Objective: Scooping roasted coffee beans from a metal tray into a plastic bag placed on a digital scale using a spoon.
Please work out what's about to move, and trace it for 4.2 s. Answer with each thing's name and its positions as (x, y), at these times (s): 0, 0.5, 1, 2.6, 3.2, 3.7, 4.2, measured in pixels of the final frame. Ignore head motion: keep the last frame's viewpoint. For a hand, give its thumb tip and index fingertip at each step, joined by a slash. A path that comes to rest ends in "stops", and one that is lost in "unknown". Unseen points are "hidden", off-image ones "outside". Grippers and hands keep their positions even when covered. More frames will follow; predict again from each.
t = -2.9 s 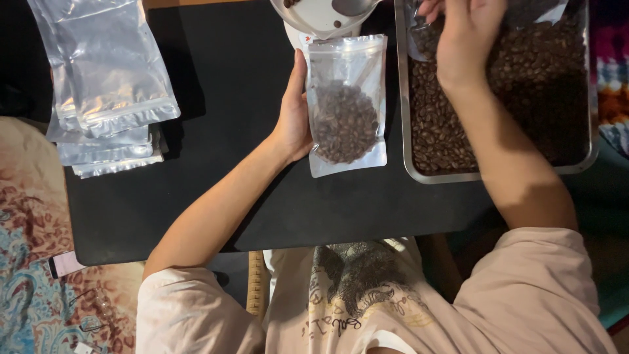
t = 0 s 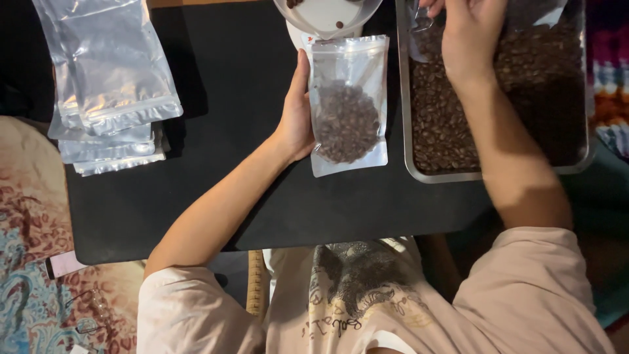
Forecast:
metal spoon: hidden hidden outside (357, 3) (337, 1) (344, 2) (351, 4)

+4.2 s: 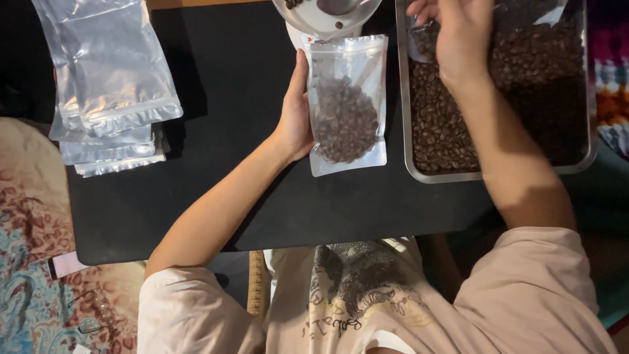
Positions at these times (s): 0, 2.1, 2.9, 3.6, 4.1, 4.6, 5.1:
clear zip pouch of coffee beans: (347, 106) (352, 110) (364, 100) (362, 99) (360, 96) (361, 95) (362, 102)
metal spoon: (351, 4) (330, 1) stops
left hand: (301, 55)/(364, 64) (304, 68)/(356, 62) (267, 90)/(266, 77) (270, 137)/(268, 125) (267, 140)/(270, 138) (283, 152)/(298, 142) (361, 40)/(355, 40)
right hand: outside (408, 3)/(412, 6) (363, 49)/(367, 45) (359, 43)/(364, 42) (357, 42)/(364, 39) (357, 39)/(365, 38) (355, 67)/(366, 55)

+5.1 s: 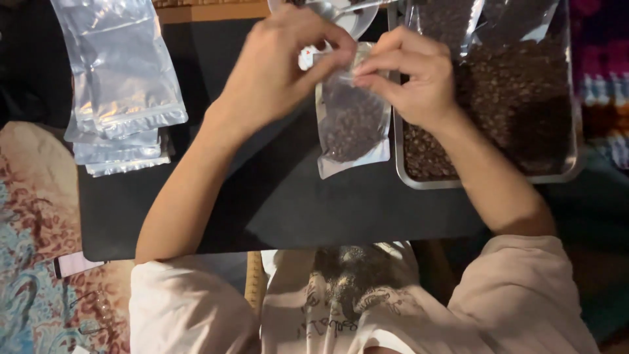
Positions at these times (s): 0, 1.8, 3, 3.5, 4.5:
clear zip pouch of coffee beans: (354, 112) (352, 116) (341, 110) (342, 112) (338, 108)
metal spoon: (346, 9) (330, 25) (353, 18) (346, 9) (357, 14)
left hand: (350, 56)/(346, 56) (307, 68)/(367, 90) (294, 67)/(355, 76) (293, 63)/(355, 73) (290, 64)/(350, 71)
right hand: (349, 79)/(358, 69) (371, 21)/(381, 13) outside/(417, 9) (387, 16)/(383, 15) outside/(404, 10)

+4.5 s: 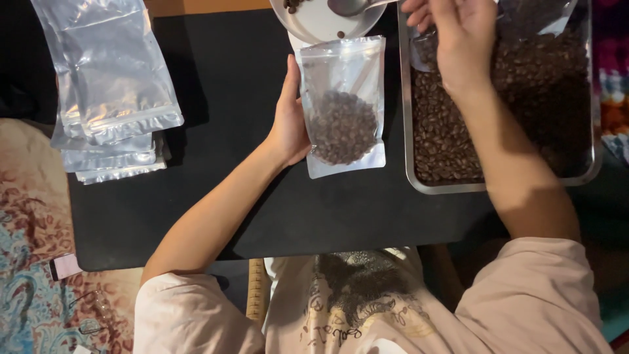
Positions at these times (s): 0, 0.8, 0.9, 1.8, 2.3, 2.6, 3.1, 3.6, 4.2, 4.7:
metal spoon: (366, 6) (377, 12) (374, 7) (350, 4) (378, 12) (372, 4) (354, 4) (366, 2) (355, 7) (383, 13)
left hand: (292, 61)/(355, 67) (291, 61)/(356, 67) (291, 62)/(356, 67) (295, 61)/(356, 66) (293, 61)/(358, 69) (295, 62)/(355, 67) (299, 64)/(362, 82) (298, 63)/(359, 70) (298, 63)/(360, 72) (299, 64)/(359, 76)
right hand: outside/(416, 0) outside outside (396, 13)/(391, 9) outside outside (405, 2)/outside (401, 3)/outside outside outside

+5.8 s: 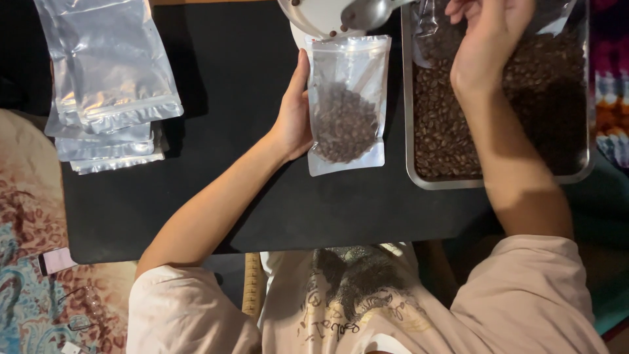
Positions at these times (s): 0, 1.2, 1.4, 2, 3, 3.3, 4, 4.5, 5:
right hand: outside outside outside (402, 2)/outside outside outside outside outside outside

